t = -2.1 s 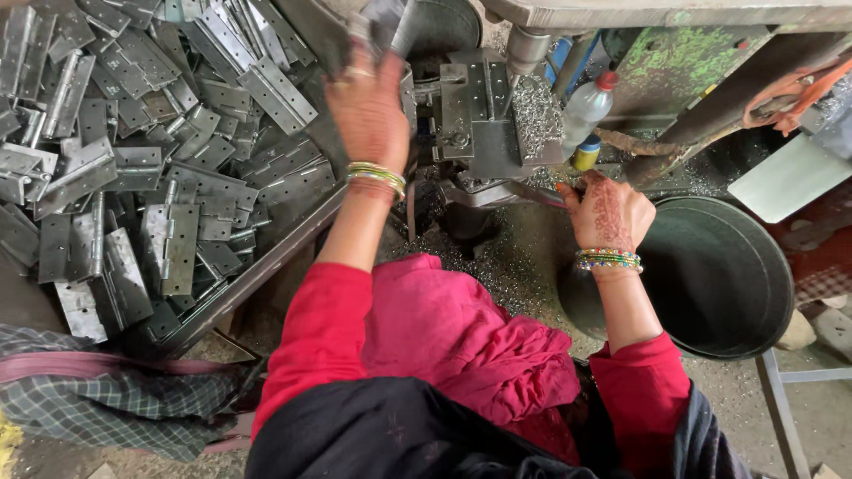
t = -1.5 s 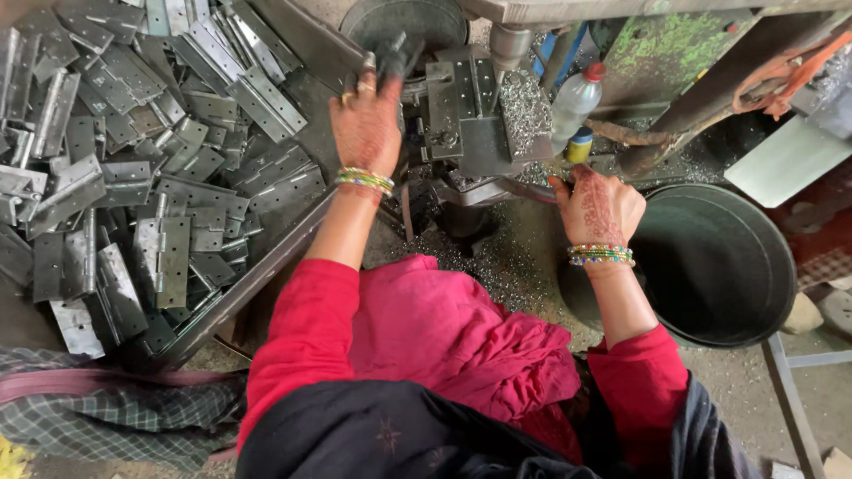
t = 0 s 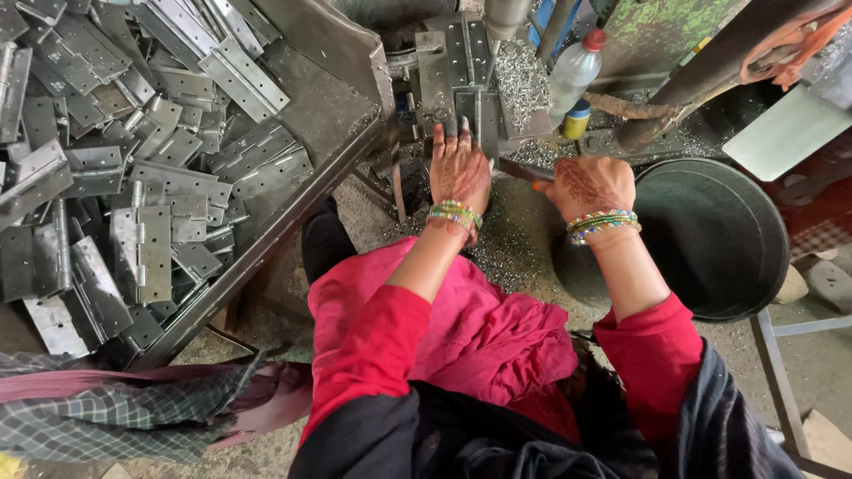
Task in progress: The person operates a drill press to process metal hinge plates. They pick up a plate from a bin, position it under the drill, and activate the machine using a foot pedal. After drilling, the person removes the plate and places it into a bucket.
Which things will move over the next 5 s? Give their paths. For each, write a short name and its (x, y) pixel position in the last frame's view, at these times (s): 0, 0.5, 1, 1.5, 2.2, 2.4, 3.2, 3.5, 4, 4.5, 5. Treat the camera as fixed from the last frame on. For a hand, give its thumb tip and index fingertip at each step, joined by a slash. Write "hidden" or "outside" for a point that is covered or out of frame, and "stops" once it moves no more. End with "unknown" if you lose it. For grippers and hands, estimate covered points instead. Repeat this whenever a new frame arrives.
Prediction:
bent metal drill lever: (519, 169) (516, 172) (525, 198) (520, 214) (525, 209) (522, 216) (519, 219) (517, 215) (516, 220) (516, 231) (514, 224)
steel hinge plate: (475, 117) (472, 109) (471, 113) (472, 107) (467, 85) (466, 84) (462, 92) (464, 98) (460, 81) (460, 74) (461, 60)
left hand: (489, 158)/(468, 136) (492, 145)/(466, 120) (491, 150)/(468, 122) (487, 147)/(465, 131) (485, 126)/(462, 114) (483, 126)/(466, 110) (477, 138)/(461, 135) (476, 144)/(461, 138) (473, 120)/(461, 113) (465, 106)/(456, 104) (465, 95)/(457, 84)
right hand: (536, 188)/(570, 188) (537, 195)/(566, 191) (539, 223)/(564, 217) (534, 241)/(556, 242) (532, 234)/(556, 233) (527, 242)/(548, 242) (522, 243)/(548, 246) (528, 246)/(549, 246) (528, 246)/(553, 249) (524, 257)/(544, 262) (521, 254)/(539, 252)

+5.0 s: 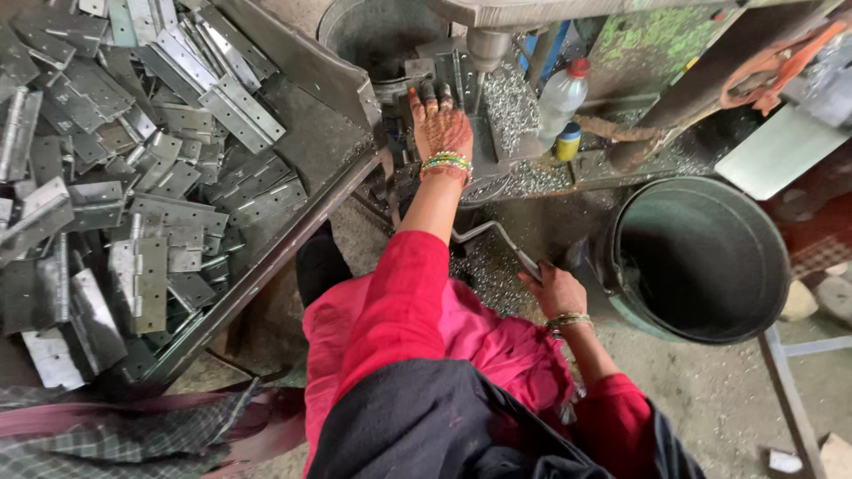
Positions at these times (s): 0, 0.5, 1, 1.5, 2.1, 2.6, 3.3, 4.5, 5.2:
bent metal drill lever: (511, 243) (511, 211) (511, 213) (508, 212) (509, 215) (507, 214) (522, 224) (539, 230) (516, 243)
steel hinge plate: (455, 82) (458, 121) (476, 130) (471, 134) (469, 155) (466, 153) (491, 176) (514, 178) (464, 129)
left hand: (460, 117)/(452, 106) (470, 180)/(455, 156) (455, 146)/(450, 128) (490, 154)/(469, 135) (475, 202)/(474, 174) (451, 191)/(467, 162) (468, 208)/(466, 178) (514, 200)/(515, 174) (489, 167)/(462, 139)
right hand: (518, 274)/(538, 271) (526, 194)/(555, 198) (530, 193)/(554, 201) (531, 195)/(555, 205) (528, 197)/(553, 207) (527, 200)/(552, 212) (542, 200)/(563, 175) (549, 208)/(563, 184) (521, 267)/(544, 271)

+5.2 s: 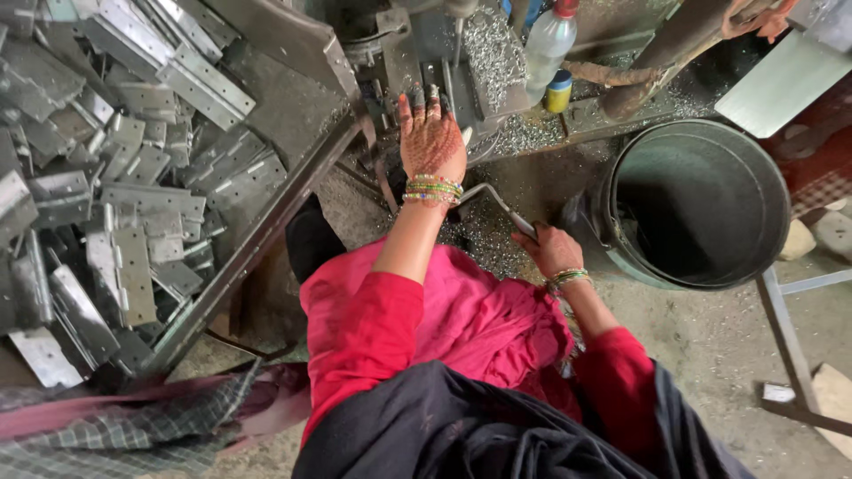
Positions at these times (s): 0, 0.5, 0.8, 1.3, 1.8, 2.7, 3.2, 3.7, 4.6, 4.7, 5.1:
bent metal drill lever: (506, 209) (504, 205) (502, 202) (501, 193) (503, 196) (503, 205) (502, 199) (500, 198) (501, 198) (501, 195) (502, 188)
steel hinge plate: (445, 92) (446, 94) (444, 96) (440, 83) (439, 86) (439, 84) (439, 72) (427, 57) (434, 52) (434, 54) (429, 40)
left hand: (473, 130)/(443, 102) (462, 132)/(442, 106) (464, 131)/(441, 109) (454, 131)/(440, 127) (451, 128)/(438, 125) (456, 121)/(442, 111) (450, 115)/(439, 111) (429, 94)/(424, 98) (437, 88)/(427, 78) (438, 91)/(429, 81) (433, 83)/(425, 79)
right hand: (512, 233)/(536, 236) (511, 231)/(534, 226) (515, 223)/(541, 217) (515, 222)/(538, 215) (510, 216)/(538, 213) (504, 235)/(529, 234) (516, 223)/(539, 223) (514, 225)/(540, 222) (509, 220)/(534, 216) stops

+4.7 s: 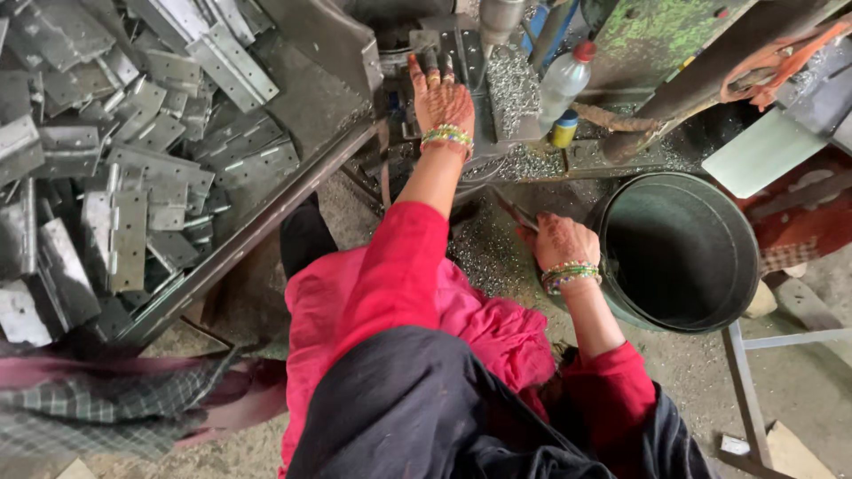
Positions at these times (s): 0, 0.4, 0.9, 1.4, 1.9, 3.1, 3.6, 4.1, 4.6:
bent metal drill lever: (513, 208) (514, 201) (504, 193) (493, 175) (498, 169) (508, 177) (509, 184) (512, 214) (509, 218)
steel hinge plate: (240, 138) (240, 138) (240, 138) (240, 138) (234, 133) (415, 123) (469, 117) (463, 95) (459, 85)
left hand: (462, 98)/(454, 87) (459, 90)/(450, 85) (429, 96)/(421, 87) (257, 159)/(225, 147) (256, 148)/(207, 124) (382, 124)/(375, 106) (483, 164)/(465, 147) (470, 139)/(462, 134) (462, 131)/(456, 128)
right hand: (517, 232)/(540, 231) (524, 232)/(546, 231) (530, 215)/(553, 206) (541, 146)/(547, 160) (546, 142)/(552, 154) (546, 153)/(558, 167) (533, 194)/(558, 196) (527, 244)/(551, 242) (525, 244)/(547, 249)

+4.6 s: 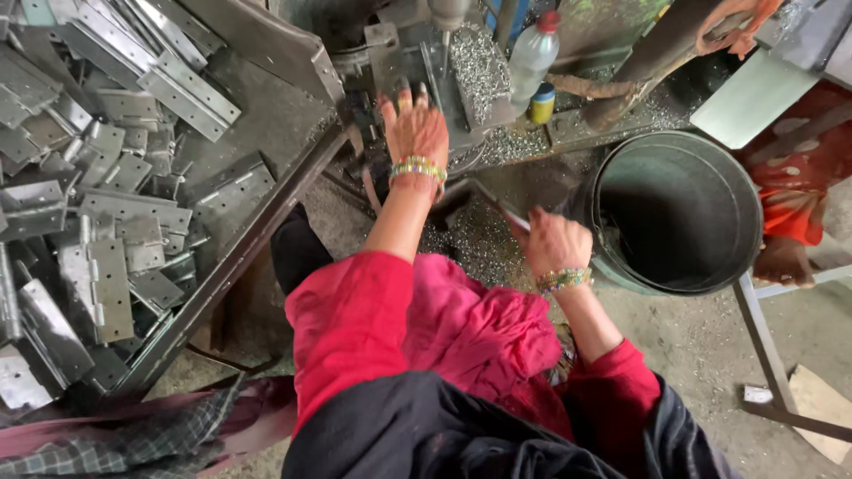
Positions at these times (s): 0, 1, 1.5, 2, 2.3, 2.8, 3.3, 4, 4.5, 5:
bent metal drill lever: (497, 204) (495, 216) (494, 186) (500, 178) (499, 178) (487, 180) (500, 208) (492, 208) (492, 219) (485, 191)
steel hinge plate: (427, 76) (420, 54) (438, 91) (449, 54) (455, 98) (436, 105) (436, 102) (423, 48) stops
left hand: (437, 122)/(431, 120) (426, 86)/(418, 84) (444, 138)/(430, 124) (475, 72)/(471, 54) (472, 114)/(460, 88) (443, 119)/(428, 106) (450, 135)/(431, 134) (438, 96)/(428, 82) (425, 86)/(416, 79) (230, 176)/(227, 168)
right hand: (515, 227)/(538, 230) (506, 247)/(531, 245) (511, 180)/(544, 176) (520, 149)/(541, 160) (520, 156)/(545, 165) (505, 179)/(534, 185) (510, 231)/(537, 229) (508, 226)/(527, 231) (502, 246)/(522, 242) (504, 179)/(527, 180)

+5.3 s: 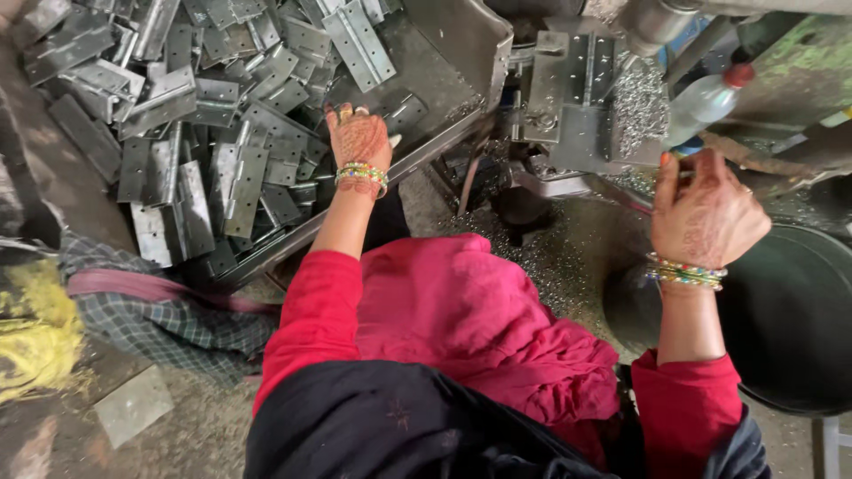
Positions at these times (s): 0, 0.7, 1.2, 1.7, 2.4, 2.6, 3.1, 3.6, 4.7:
bent metal drill lever: (616, 194) (620, 195) (632, 201) (605, 243) (608, 246) (604, 243) (601, 249) (596, 249) (653, 221)
steel hinge plate: (395, 118) (413, 112) (604, 148) (608, 116) (608, 99) (609, 79) (601, 70) (605, 65) (633, 131)
left hand: (395, 142)/(373, 128) (390, 123)/(373, 117) (595, 189)/(596, 167) (598, 162)/(584, 136) (590, 138)/(579, 131) (595, 120)/(589, 101) (578, 100)/(570, 96) (585, 102)/(579, 87) (622, 138)/(615, 120)
right hand: (667, 164)/(691, 183) (662, 166)/(687, 186) (658, 180)/(683, 194) (610, 271)/(630, 279) (611, 274)/(635, 280) (617, 262)/(638, 272) (603, 276)/(631, 287) (599, 278)/(620, 283) (690, 197)/(705, 211)

